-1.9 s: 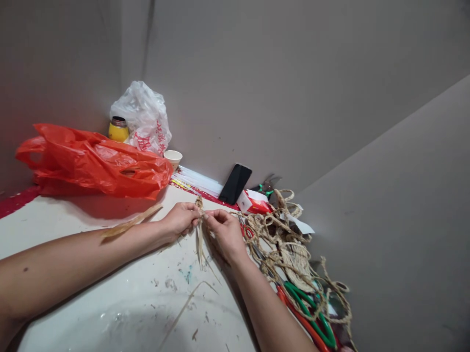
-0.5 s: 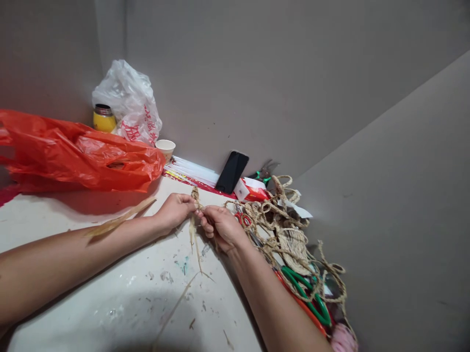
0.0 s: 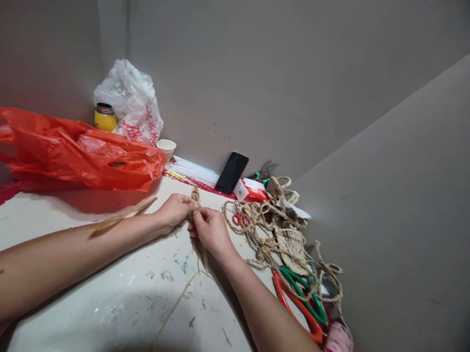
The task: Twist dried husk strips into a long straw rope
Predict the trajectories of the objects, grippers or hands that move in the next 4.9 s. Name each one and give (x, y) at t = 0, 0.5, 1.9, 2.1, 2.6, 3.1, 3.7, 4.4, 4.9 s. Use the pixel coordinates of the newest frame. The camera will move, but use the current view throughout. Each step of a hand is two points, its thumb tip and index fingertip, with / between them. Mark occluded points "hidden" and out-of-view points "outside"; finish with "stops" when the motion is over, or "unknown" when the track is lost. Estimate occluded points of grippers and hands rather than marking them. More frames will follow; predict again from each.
left hand: (201, 207)/(198, 213) (198, 207)/(196, 208) (195, 216)/(200, 218) (199, 226)/(203, 218) (198, 211)/(199, 218) (195, 211)/(197, 219) (201, 214)/(195, 219) (201, 215)/(194, 218) (204, 212)/(192, 212)
right hand: (191, 212)/(191, 225) (198, 202)/(195, 210) (195, 212)/(202, 220) (194, 210)/(205, 220) (198, 210)/(203, 217) (196, 214)/(200, 224) (203, 217)/(205, 227) (188, 229)/(194, 241) (211, 203)/(209, 214)

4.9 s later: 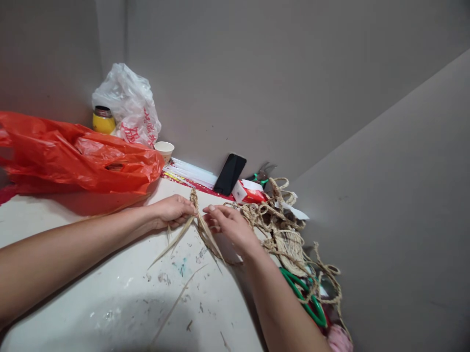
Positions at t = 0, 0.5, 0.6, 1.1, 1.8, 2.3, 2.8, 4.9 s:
left hand: (202, 214)/(189, 214) (204, 213)/(195, 220) (204, 212)/(194, 217) (200, 217)/(195, 219) (198, 230)/(201, 232) (196, 216)/(195, 226) (200, 217)/(195, 225) unknown
right hand: (209, 205)/(207, 216) (195, 209)/(199, 224) (195, 209)/(201, 224) (196, 213)/(205, 222) (194, 219)/(204, 226) (197, 217)/(199, 224) (196, 222)/(199, 234) (124, 190)/(131, 203)

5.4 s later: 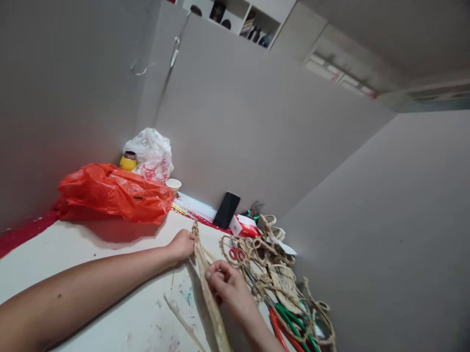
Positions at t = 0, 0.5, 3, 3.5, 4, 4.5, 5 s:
wide dried husk strip: (211, 298) (197, 300) hidden (190, 276) (209, 258) (212, 261) (217, 272)
left hand: (199, 247)/(202, 250) (201, 239)/(199, 245) (203, 236)/(198, 243) unknown
right hand: (206, 272)/(212, 277) (198, 269)/(198, 274) unknown

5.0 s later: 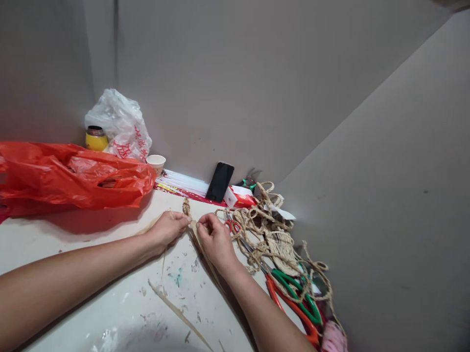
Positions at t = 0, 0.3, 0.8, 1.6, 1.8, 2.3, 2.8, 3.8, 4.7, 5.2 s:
wide dried husk strip: (203, 252) (197, 246) (194, 252) (177, 255) (177, 254) (167, 256) (165, 256) (157, 270) (197, 257) (198, 260)
left hand: (193, 219)/(185, 227) (194, 222)/(189, 230) (194, 224)/(191, 235) (192, 220)/(191, 222) (191, 222)/(187, 222) (192, 222)/(189, 219) (187, 224)/(190, 225) (187, 235)/(193, 229) (189, 230)/(188, 238) (191, 231)/(187, 238)
right hand: (201, 226)/(199, 225) (198, 225)/(196, 229) (195, 229)/(196, 241) (202, 212)/(202, 221) (186, 216)/(187, 228) (187, 220)/(192, 231) (189, 223)/(190, 230) (187, 227)/(197, 232) (190, 230)/(192, 239) (189, 233)/(191, 244)

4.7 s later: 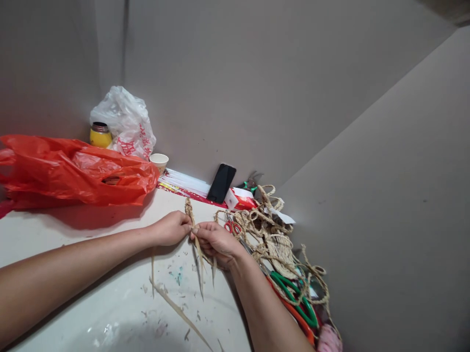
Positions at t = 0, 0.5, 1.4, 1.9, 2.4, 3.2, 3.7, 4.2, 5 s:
left hand: (191, 229)/(190, 237) (193, 230)/(189, 237) (192, 232)/(187, 235) (195, 231)/(191, 233) (198, 230)/(191, 235) (191, 241)/(194, 245) (188, 224)/(188, 231) (193, 228)/(194, 241) (194, 233)/(191, 237)
right hand: (192, 229)/(194, 238) (191, 233)/(193, 243) (189, 238)/(189, 249) (183, 253)/(195, 271) (191, 224)/(194, 240) (189, 228)/(202, 241) (194, 230)/(193, 234) (193, 234)/(196, 244) (196, 236)/(195, 247)

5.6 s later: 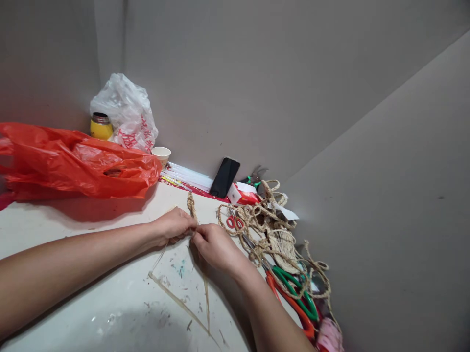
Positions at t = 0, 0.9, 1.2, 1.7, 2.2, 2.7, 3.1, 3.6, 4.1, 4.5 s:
narrow dried husk strip: (170, 212) (170, 212) (170, 212) (170, 212) (170, 212) (148, 231) (177, 255) stops
left hand: (198, 227)/(187, 228) (203, 225)/(197, 229) (201, 229)/(195, 233) (194, 231)/(192, 238) (199, 245)/(192, 253) (184, 213)/(181, 214) (202, 224)/(196, 221) (199, 222)/(195, 217) (197, 225)/(192, 223) (199, 225)/(192, 224)
right hand: (197, 236)/(195, 247) (197, 218)/(200, 233) (196, 223)/(200, 233) (197, 226)/(208, 238) (200, 223)/(204, 230) (201, 222)/(202, 230) (200, 221)/(204, 229) (200, 219)/(209, 227) (195, 221)/(205, 230) (193, 221)/(205, 230)

